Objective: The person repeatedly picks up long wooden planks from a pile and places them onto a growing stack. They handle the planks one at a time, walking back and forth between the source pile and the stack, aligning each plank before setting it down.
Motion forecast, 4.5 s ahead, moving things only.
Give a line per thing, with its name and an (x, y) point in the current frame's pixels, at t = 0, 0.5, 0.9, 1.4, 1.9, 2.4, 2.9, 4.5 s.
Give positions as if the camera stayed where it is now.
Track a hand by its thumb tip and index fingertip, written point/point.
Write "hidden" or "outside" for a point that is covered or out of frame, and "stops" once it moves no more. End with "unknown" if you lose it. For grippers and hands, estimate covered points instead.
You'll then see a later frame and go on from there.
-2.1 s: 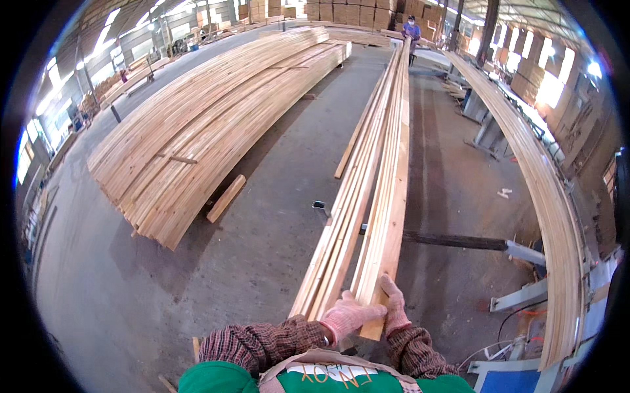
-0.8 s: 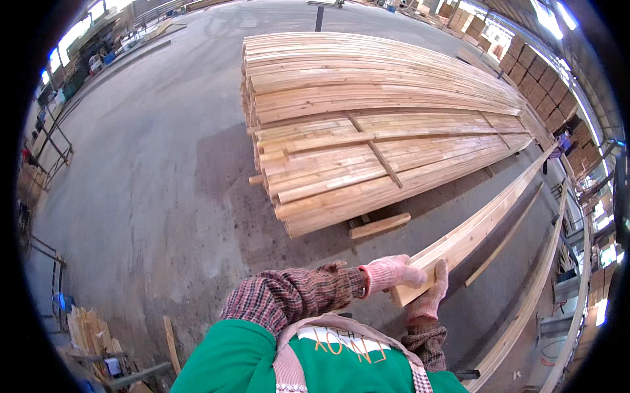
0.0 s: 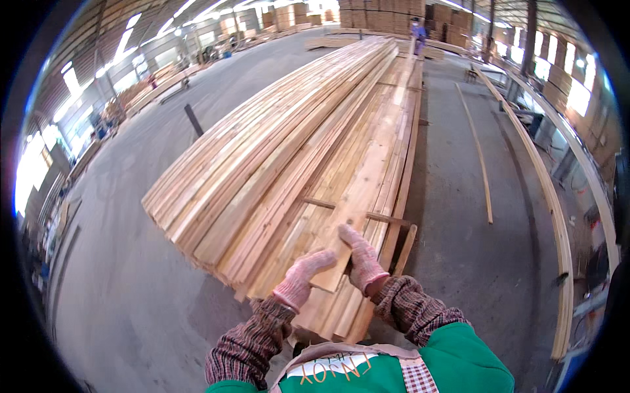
bundle of long wooden planks: (372, 167) (230, 148) (240, 168) (235, 190) (241, 201) (310, 136) stops
left hand: (321, 264)/(325, 252) (172, 203)/(183, 200) (181, 231)/(191, 231) (203, 270)/(208, 267) (217, 261)/(221, 262) (213, 262)/(214, 258) (308, 293)/(310, 298) (555, 367)/(551, 366)
right hand: (343, 225)/(334, 228) (189, 179)/(194, 187) (194, 215)/(208, 222) (206, 240)/(214, 243) (223, 260)/(226, 257) (262, 273)/(263, 272) outside outside

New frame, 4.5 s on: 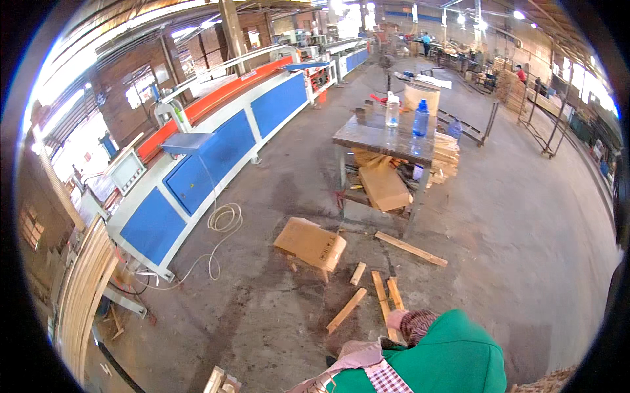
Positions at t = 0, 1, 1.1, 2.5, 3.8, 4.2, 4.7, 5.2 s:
bundle of long wooden planks: (222, 381) outside outside outside hidden hidden hidden hidden
left hand: (234, 364)/(239, 367) (227, 379)/outside (223, 377)/outside outside unknown
right hand: (393, 327)/(392, 325) (203, 352)/(215, 355) (202, 359)/(214, 362) outside unknown

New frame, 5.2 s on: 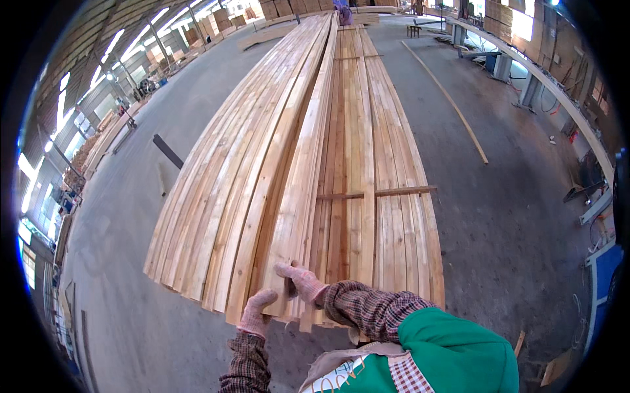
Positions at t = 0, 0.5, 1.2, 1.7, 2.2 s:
bundle of long wooden planks: (303, 177) (298, 200) (302, 209) (298, 224) (289, 207)
left hand: (268, 297)/(269, 291) (277, 325)/(283, 325) (299, 299)/(281, 286) (283, 293)/(276, 279) (280, 294)/(273, 280)
right hand: (278, 262)/(281, 269) (275, 288)/(288, 294) (293, 301)/(294, 297) (300, 250)/(307, 242) (274, 233)/(290, 217)

